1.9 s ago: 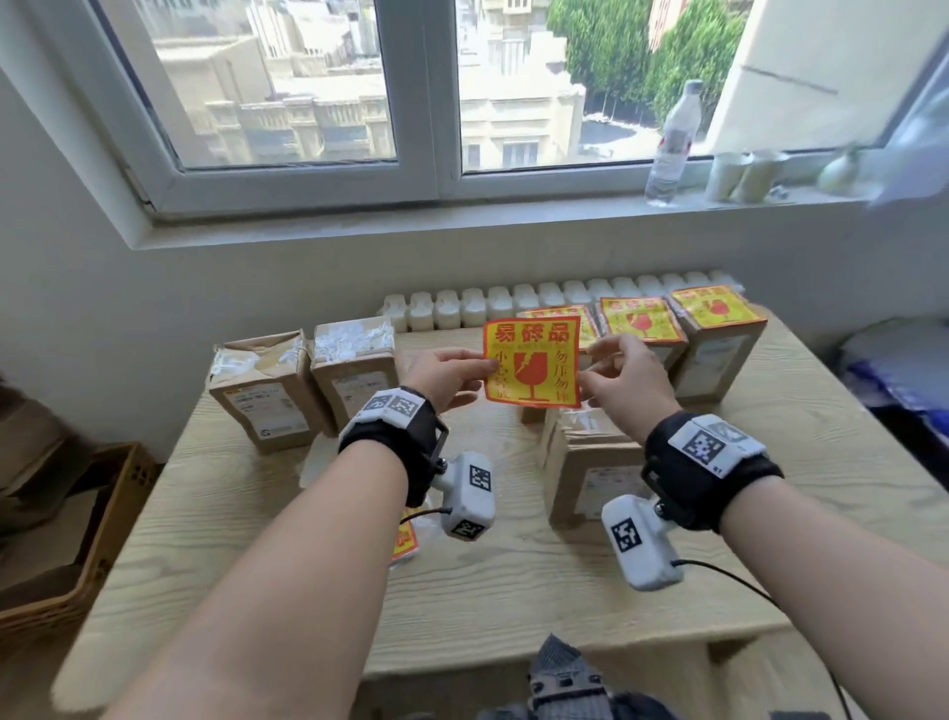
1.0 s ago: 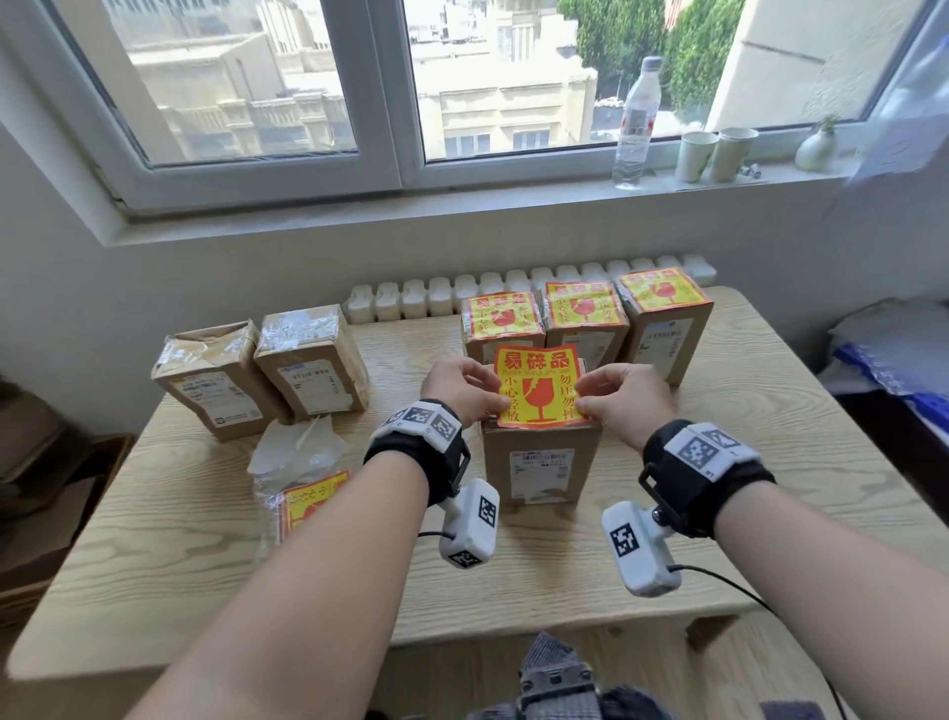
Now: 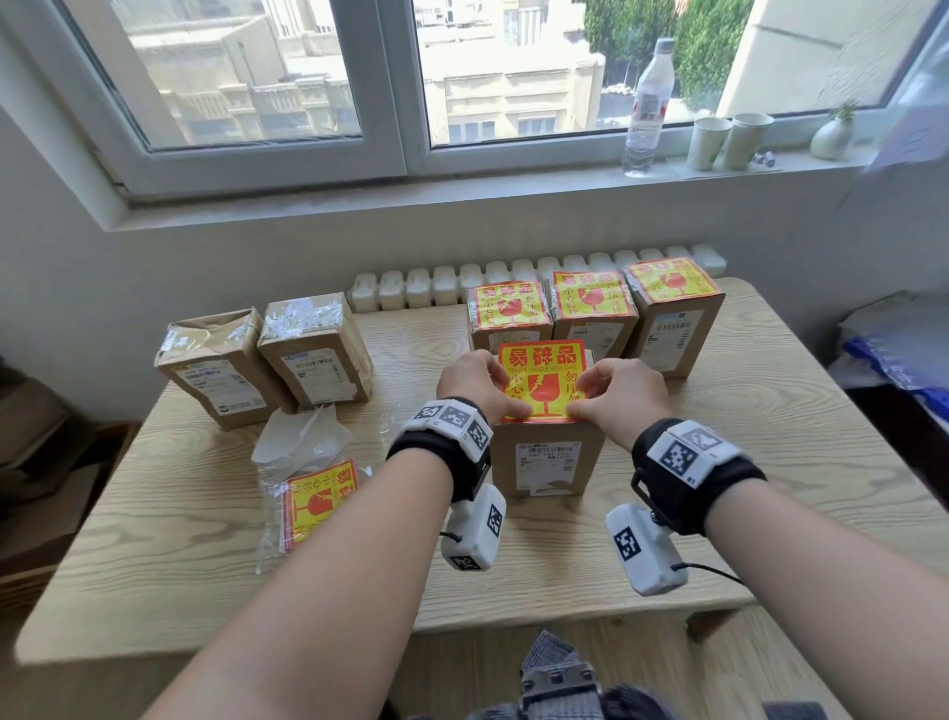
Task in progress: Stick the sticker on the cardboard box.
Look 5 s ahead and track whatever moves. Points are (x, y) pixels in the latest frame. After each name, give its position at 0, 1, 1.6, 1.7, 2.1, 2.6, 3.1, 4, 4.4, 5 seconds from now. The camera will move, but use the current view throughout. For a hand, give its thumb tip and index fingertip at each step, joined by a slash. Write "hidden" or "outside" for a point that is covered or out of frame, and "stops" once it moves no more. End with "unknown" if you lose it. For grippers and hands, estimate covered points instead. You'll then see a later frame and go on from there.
large cardboard box: (546, 436) (546, 436) (546, 436) (544, 432) (465, 410) (410, 340) (437, 358) (452, 348) stops
yellow fragile sticker: (543, 380) (540, 385) (544, 386) (543, 384) (457, 354) (388, 290) (414, 310) stops
left hand: (533, 405)/(507, 381) (532, 379)/(526, 339) (507, 373)/(498, 360) (503, 371)/(499, 378) (423, 338)/(419, 366) (352, 286)/(347, 293) (387, 314)/(385, 315) (332, 296)/(335, 291) (266, 301)/(272, 301) (265, 305)/(273, 301)
right hand: (563, 405)/(576, 386) (556, 380)/(554, 342) (568, 378)/(598, 358) (566, 378)/(588, 375) (487, 346)/(502, 374) (409, 283)/(432, 294) (437, 307)/(449, 275) (383, 279)/(385, 274) (315, 298)/(317, 286) (318, 356)/(319, 294)

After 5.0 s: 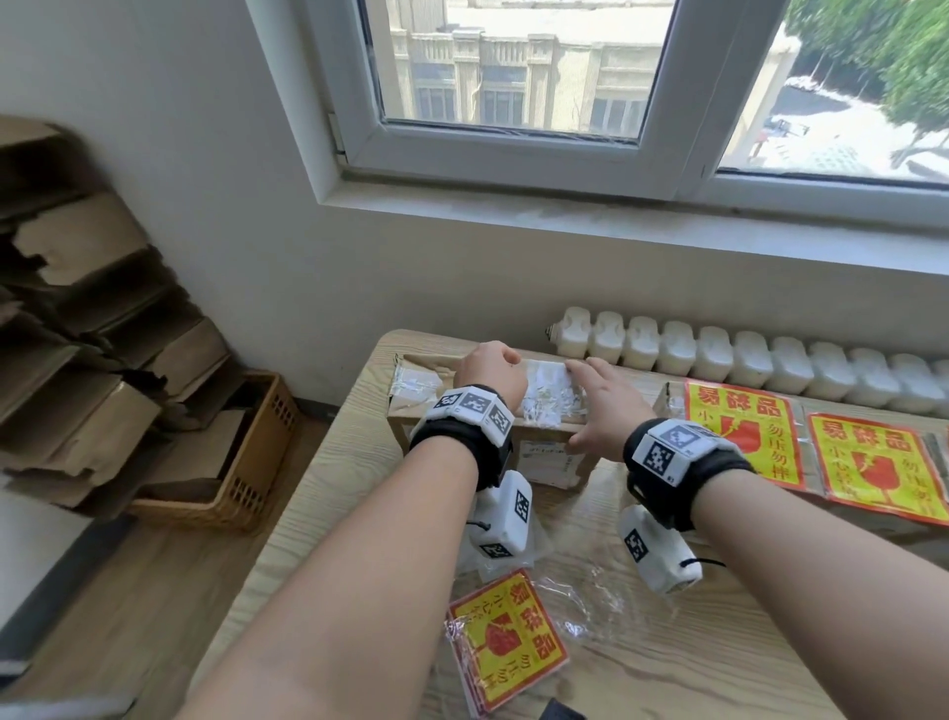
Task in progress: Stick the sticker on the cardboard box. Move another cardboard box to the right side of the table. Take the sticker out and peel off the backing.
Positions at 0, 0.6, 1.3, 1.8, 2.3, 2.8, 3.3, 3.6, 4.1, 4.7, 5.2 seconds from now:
cardboard box with shiny taped top: (546, 423) (562, 392) (660, 479) (775, 636) outside stops
yellow fragile sticker: hidden hidden hidden hidden hidden hidden hidden hidden hidden (497, 657) (518, 639)
clear plastic bag of stickers: (509, 635) (509, 635) (509, 635) (509, 635) (509, 635) (509, 635) (509, 635) (509, 635) (509, 635) (494, 661) (486, 668)
left hand: (514, 366)/(519, 358) (530, 330)/(518, 320) (644, 392)/(623, 394) (736, 522)/(704, 532) (917, 661)/(881, 630) (907, 696)/(860, 634) (780, 645)/(776, 623) (583, 587)/(596, 585) (472, 574)/(482, 570) (471, 620)/(476, 608) (474, 615)/(478, 615)
right hand: (564, 449)/(572, 360) (588, 419)/(599, 326) (723, 533)/(734, 374) (884, 703)/(894, 502) outside outside (919, 668)/(896, 621) (721, 604)/(693, 584) (637, 579)/(606, 562) (536, 628)/(545, 631) (545, 615)/(545, 637)

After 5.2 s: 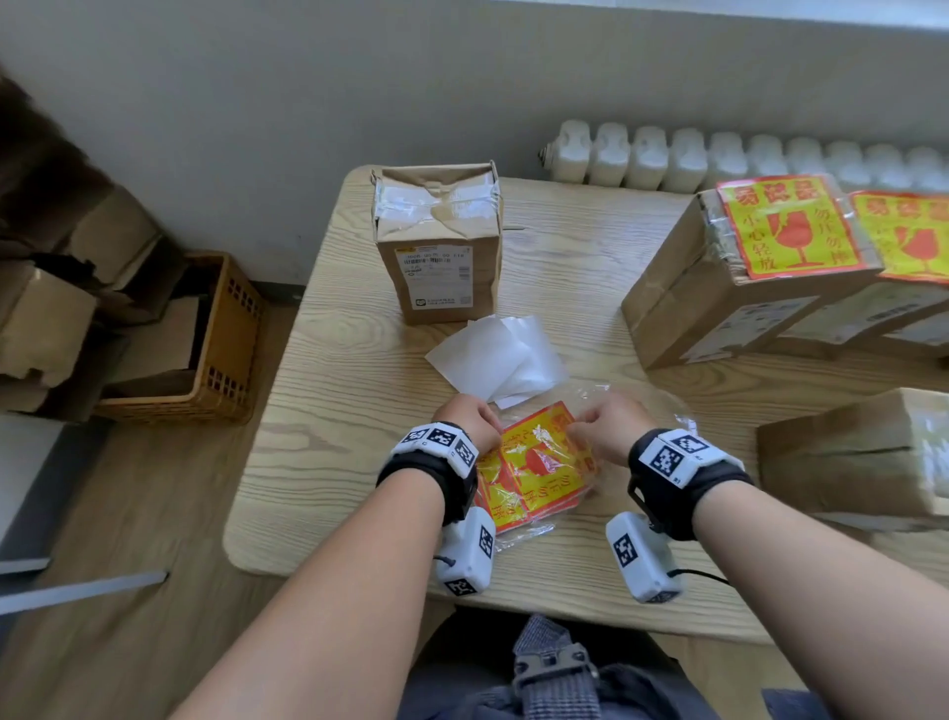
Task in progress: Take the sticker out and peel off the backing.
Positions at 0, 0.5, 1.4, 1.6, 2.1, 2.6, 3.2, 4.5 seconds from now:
yellow fragile sticker: (546, 453) (653, 367) (636, 328) (628, 309) (593, 332) (571, 349) (607, 345) (623, 309)
clear plastic bag of stickers: (519, 480) (537, 465) (521, 483) stops
white sticker backing sheet: hidden hidden hidden hidden hidden hidden (587, 370) (520, 361)
left hand: (497, 441)/(503, 439) (541, 389)/(536, 392) (570, 366)/(574, 366) (572, 355)/(574, 352) (571, 337)/(577, 332) (580, 346)/(583, 338) (579, 331)/(570, 329) (493, 354)/(484, 348)
right hand: (567, 431)/(570, 448) (692, 340)/(673, 339) (665, 308)/(679, 284) (646, 314)/(672, 270) (592, 304)/(588, 325) (581, 319)/(579, 342) (589, 337)/(586, 343) (634, 321)/(631, 315)

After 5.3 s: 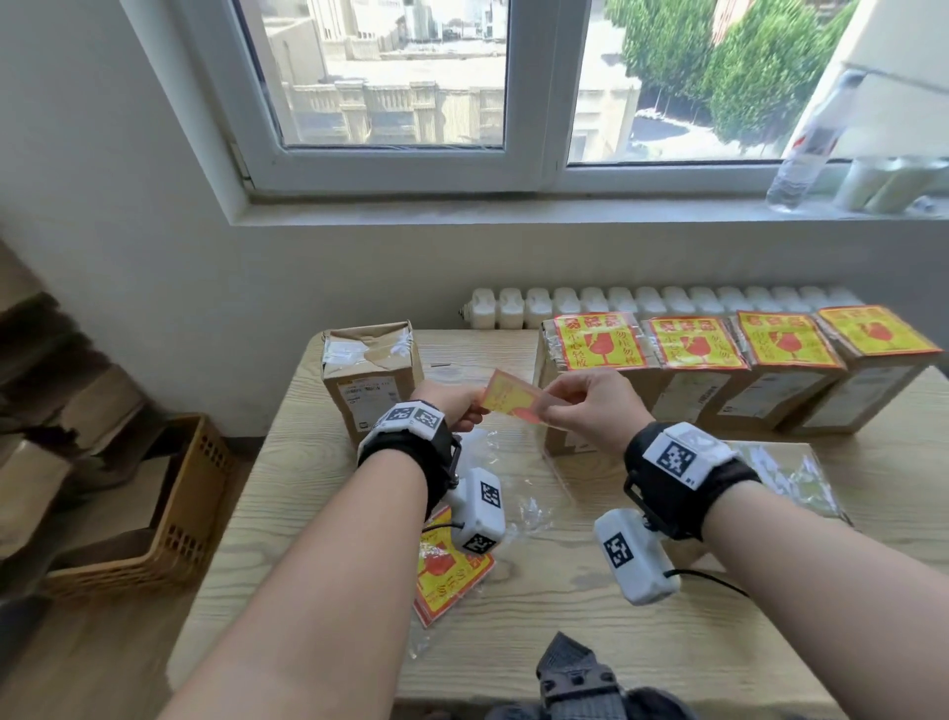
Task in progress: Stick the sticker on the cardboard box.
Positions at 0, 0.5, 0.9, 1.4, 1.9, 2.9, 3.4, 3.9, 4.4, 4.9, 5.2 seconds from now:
cardboard box with shiny taped top: (778, 487) (778, 487) (778, 487) (778, 487) (778, 487) (778, 487) (778, 487) (778, 487) (762, 520) (727, 505) (629, 472)
yellow fragile sticker: (513, 396) (623, 404) (735, 433) (805, 463) (789, 481) (791, 483) (797, 483) (790, 483) (781, 484) (745, 471) (644, 427)
left hand: (485, 403)/(483, 407) (565, 388)/(565, 393) (670, 428)/(666, 411) (726, 468)/(736, 453) (746, 491)/(729, 464) (768, 500)/(729, 462) (783, 512)/(720, 466) (768, 499)/(731, 432) (745, 494)/(707, 433) (685, 454)/(653, 445) (579, 401)/(562, 420)
right hand: (531, 409)/(533, 407) (640, 401)/(642, 409) (754, 435)/(755, 436) (822, 467)/(821, 452) (811, 492)/(797, 462) (805, 498)/(797, 461) (794, 513)/(802, 462) (795, 482)/(789, 434) (781, 496)/(776, 433) (762, 467)/(751, 456) (663, 425)/(661, 424)

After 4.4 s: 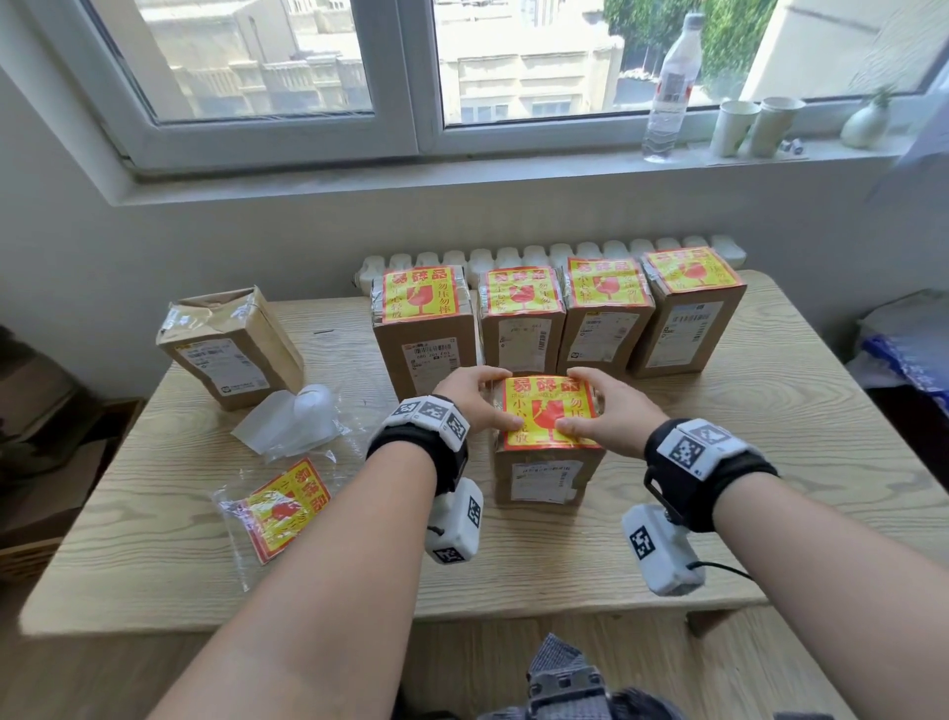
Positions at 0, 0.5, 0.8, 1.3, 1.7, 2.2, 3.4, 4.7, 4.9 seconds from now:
cardboard box with shiny taped top: (546, 447) (516, 433) (422, 405) (300, 304) (346, 321) (355, 346) (341, 344) stops
cardboard box with crumpled top: (231, 349) (231, 349) (231, 349) (231, 349) (231, 349) (231, 349) (257, 349) (181, 310) (210, 324)
yellow fragile sticker: (547, 411) (513, 400) (403, 363) (255, 260) (306, 282) (321, 307) (329, 317) stops
left hand: (523, 423)/(510, 373) (474, 392)/(461, 387) (358, 346)/(353, 366) (207, 240)/(205, 257) (274, 291)/(268, 280) (299, 314)/(303, 313) (193, 327)/(193, 331) (6, 214)/(73, 276) (23, 226)/(96, 290)
right hand: (556, 424)/(570, 369) (532, 397)/(538, 389) (424, 362)/(435, 363) (283, 252)/(319, 238) (333, 277)/(343, 264) (345, 311)/(351, 312) (242, 315)/(260, 309) (114, 261)/(169, 251) (123, 258)/(217, 248)

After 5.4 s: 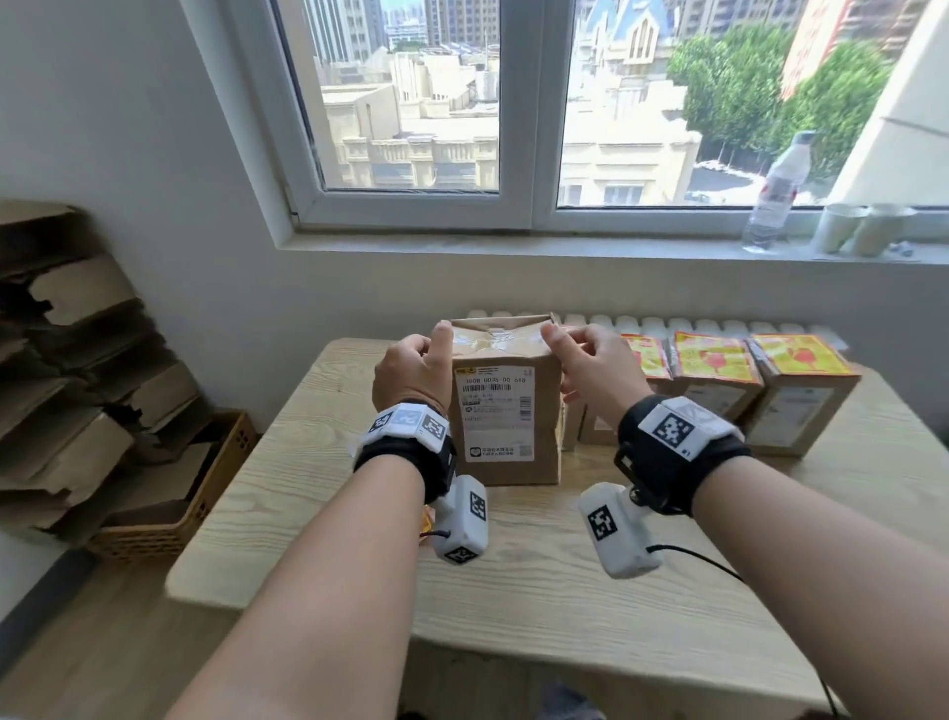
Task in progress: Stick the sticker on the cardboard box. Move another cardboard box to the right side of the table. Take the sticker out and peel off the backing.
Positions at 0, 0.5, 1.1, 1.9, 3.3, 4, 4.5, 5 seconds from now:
cardboard box with crumpled top: (501, 401) (641, 444) (644, 485) (669, 482) stops
yellow fragile sticker: hidden hidden hidden hidden (435, 519) (489, 481) (529, 433) (541, 439)
left hand: (439, 317)/(437, 368) (596, 374)/(596, 399) (609, 439)/(603, 455) (355, 475)/(349, 476) (401, 504)/(399, 498) (386, 490)/(389, 491) (469, 427)/(477, 427) (485, 437)/(490, 441)
right hand: (542, 322)/(551, 342) (698, 384)/(697, 397) (692, 444)/(706, 434) (490, 458)/(463, 449) (446, 510)/(460, 514) (507, 458)/(501, 454) (541, 395)/(538, 397) (550, 396)/(547, 398)

